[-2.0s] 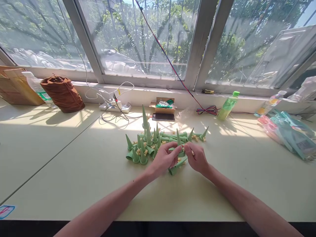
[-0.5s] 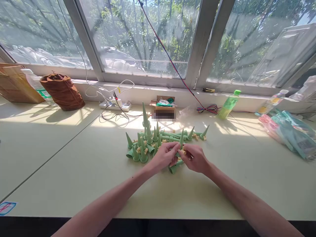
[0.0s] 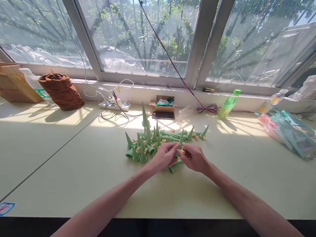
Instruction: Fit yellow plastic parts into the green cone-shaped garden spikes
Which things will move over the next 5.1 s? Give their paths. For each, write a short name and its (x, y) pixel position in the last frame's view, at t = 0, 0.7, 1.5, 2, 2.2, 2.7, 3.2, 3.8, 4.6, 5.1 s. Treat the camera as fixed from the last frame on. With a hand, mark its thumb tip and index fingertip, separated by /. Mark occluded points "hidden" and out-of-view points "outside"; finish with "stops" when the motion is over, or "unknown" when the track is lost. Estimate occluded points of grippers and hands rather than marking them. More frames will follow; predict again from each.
green cone-shaped spike: (181, 142) (181, 141) (175, 138) (175, 140) (175, 141) (173, 144) (173, 144) (172, 145) (173, 149) (175, 155)
left hand: (183, 144)/(181, 156) (183, 144)/(186, 150) (179, 141)/(178, 144) (178, 143)/(178, 142) (177, 144)/(178, 143) (177, 145)/(177, 142) (178, 145)/(178, 144) (176, 145)/(177, 145) (177, 147)/(178, 143) (181, 152)/(183, 153)
right hand: (180, 151)/(189, 157) (180, 151)/(188, 159) (184, 147)/(186, 154) (191, 139)/(187, 141) (185, 140)/(185, 143) (184, 141)/(183, 142) (184, 141)/(183, 142) (184, 142)/(183, 145) (181, 146)/(183, 152) (182, 158)/(184, 163)

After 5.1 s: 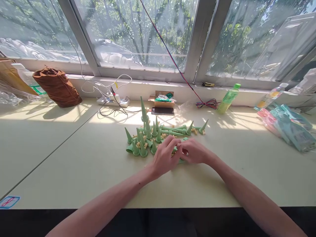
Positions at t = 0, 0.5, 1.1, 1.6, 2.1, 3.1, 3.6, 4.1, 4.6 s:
green cone-shaped spike: (174, 149) hidden hidden hidden hidden (173, 143) (170, 137) stops
left hand: (180, 147)/(182, 147) (175, 139)/(176, 139) (179, 146)/(180, 149) (178, 146)/(180, 143) (176, 143)/(177, 146) (177, 142)/(177, 143) (172, 136)/(172, 141) (171, 136)/(173, 136) (171, 136)/(173, 135)
right hand: (181, 152)/(183, 157) (180, 152)/(184, 156) (179, 147)/(182, 151) (185, 142)/(182, 140) (183, 144)/(180, 141) (185, 134)/(182, 133) (184, 135)/(182, 135) (183, 138)/(180, 138) (180, 141)/(177, 139)

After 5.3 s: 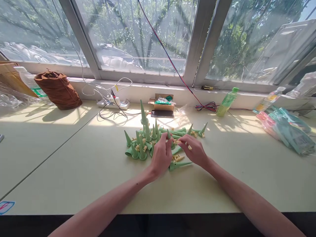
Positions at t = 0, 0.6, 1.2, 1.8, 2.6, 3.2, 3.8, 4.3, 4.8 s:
right hand: (179, 143)/(179, 144) (181, 142)/(181, 146) (180, 143)/(181, 149) (179, 145)/(178, 145) (179, 146)/(178, 145) (180, 144)/(186, 151) (178, 146)/(178, 146) (179, 145)/(182, 150) (179, 145)/(181, 149)

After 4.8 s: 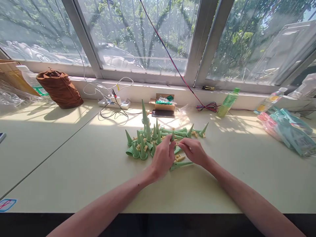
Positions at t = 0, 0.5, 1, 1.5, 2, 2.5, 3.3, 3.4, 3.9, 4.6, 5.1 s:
right hand: (179, 145)/(181, 149) (179, 145)/(180, 146) (179, 146)/(181, 147) (179, 145)/(180, 148) (179, 146)/(181, 149) (177, 150)/(184, 154) (175, 150)/(183, 155) (176, 150)/(182, 154) (179, 145)/(180, 147) (184, 140)/(181, 145) (177, 147)/(176, 140)

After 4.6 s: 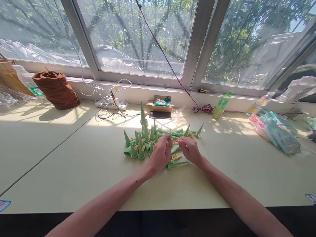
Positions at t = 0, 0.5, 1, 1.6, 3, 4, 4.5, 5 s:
green cone-shaped spike: (169, 140) (173, 140) (176, 141) (196, 132) stops
green cone-shaped spike: (175, 149) (175, 149) (175, 149) (175, 149) (176, 147) (179, 139) (175, 141) (172, 142)
left hand: (172, 140)/(172, 143) (174, 142)/(175, 143) (176, 146)/(181, 138) (179, 151)/(181, 151) (192, 173)/(182, 176) (186, 161)/(182, 169) (177, 143)/(176, 146) (173, 140)/(171, 144)
right hand: (180, 141)/(177, 146) (174, 147)/(173, 141) (175, 146)/(177, 150) (192, 133)/(197, 138) (181, 140)/(180, 139) (183, 135)/(184, 136) (178, 139)/(179, 142) (182, 144)/(186, 146)

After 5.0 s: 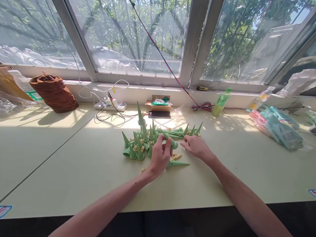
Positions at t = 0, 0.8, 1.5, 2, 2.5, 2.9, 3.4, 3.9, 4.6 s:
yellow plastic valve part: hidden hidden (179, 137) (177, 138) (176, 140) (175, 141) stops
right hand: (182, 143)/(186, 145) (180, 146)/(178, 147) (182, 137)/(176, 137) (181, 139)/(174, 138) (181, 139)/(175, 138) (179, 140)/(175, 141) (178, 142)/(175, 144) (177, 142)/(179, 147) (177, 142)/(176, 145)

